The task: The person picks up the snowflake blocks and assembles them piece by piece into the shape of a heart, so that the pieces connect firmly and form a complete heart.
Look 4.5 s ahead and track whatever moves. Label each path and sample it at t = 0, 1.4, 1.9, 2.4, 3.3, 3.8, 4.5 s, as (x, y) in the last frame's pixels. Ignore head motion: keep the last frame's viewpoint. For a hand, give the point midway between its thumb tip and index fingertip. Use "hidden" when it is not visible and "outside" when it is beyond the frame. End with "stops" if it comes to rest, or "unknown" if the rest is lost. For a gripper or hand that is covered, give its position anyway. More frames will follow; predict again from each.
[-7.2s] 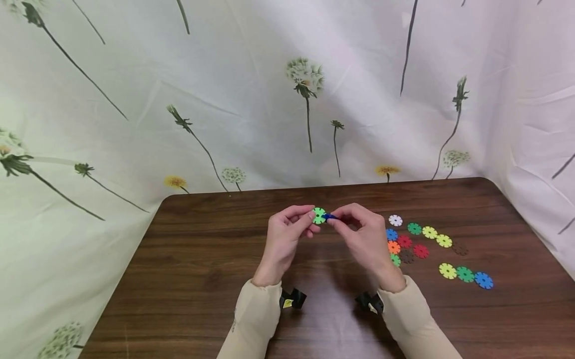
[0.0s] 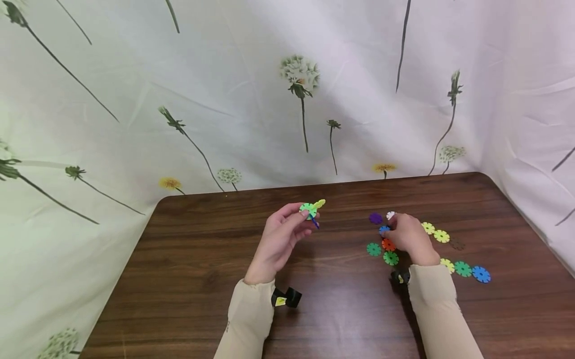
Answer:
dark blue snowflake block: (315, 222) (321, 219) (318, 223) (321, 223) (322, 214) (323, 215) (328, 214)
light blue snowflake block: hidden hidden (376, 229) (361, 213) (338, 217) stops

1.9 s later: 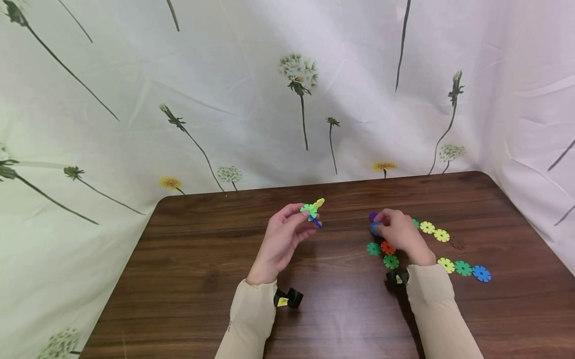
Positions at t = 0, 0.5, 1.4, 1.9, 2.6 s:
dark blue snowflake block: (317, 222) (320, 223) (321, 214) (322, 215) (327, 214)
yellow snowflake block: (319, 203) (319, 203) (310, 197) (313, 197) (311, 202)
light blue snowflake block: (376, 228) (360, 213) (336, 217) stops
right hand: (358, 225) (341, 211) (320, 215) (319, 216) (321, 208)

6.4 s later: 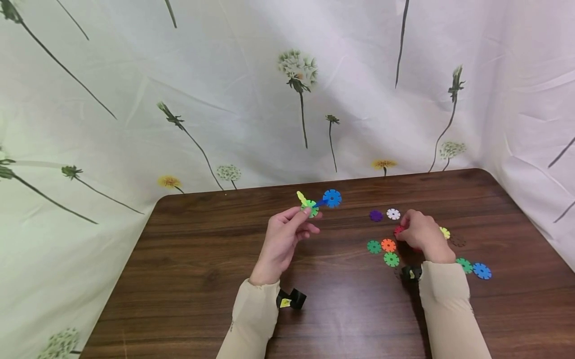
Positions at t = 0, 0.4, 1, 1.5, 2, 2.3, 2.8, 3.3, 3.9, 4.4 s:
red snowflake block: hidden (392, 218) (377, 206) (363, 207) (353, 209) (352, 208) (346, 209) (346, 207) (344, 207) (340, 214)

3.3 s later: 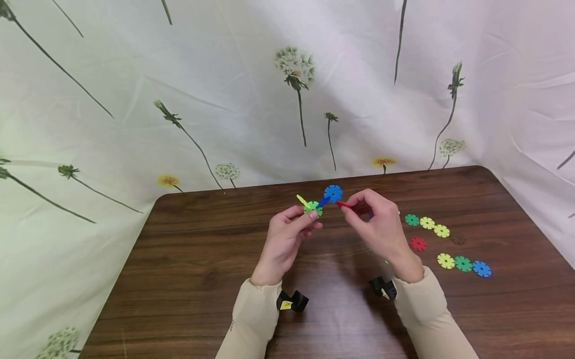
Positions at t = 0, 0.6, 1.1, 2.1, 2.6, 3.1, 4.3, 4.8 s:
light green snowflake block: (313, 209) (314, 210) (309, 210) (310, 214) (310, 218) hidden (304, 234) (309, 237)
dark blue snowflake block: (323, 201) (322, 202) (319, 205) (322, 211) (323, 215) hidden (309, 222) (308, 219)
yellow snowflake block: (302, 200) (301, 202) (300, 200) (304, 202) (303, 210) hidden (287, 224) (286, 225)
light blue snowflake block: (332, 193) (331, 192) (330, 196) (335, 208) (335, 211) (327, 213) (315, 209) (314, 210)
red snowflake block: (344, 205) (342, 205) (338, 212) (339, 222) (341, 224) (336, 225) (325, 215) (326, 214)
right hand: (328, 209) (322, 210) (320, 212) (317, 219) (318, 222) (314, 224) (308, 220) (308, 219)

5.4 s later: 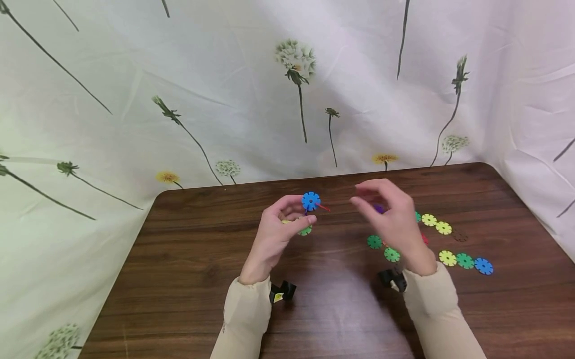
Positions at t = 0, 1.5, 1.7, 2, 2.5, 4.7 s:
yellow snowflake block: (286, 222) hidden (295, 224) (295, 226) (292, 225) (301, 233)

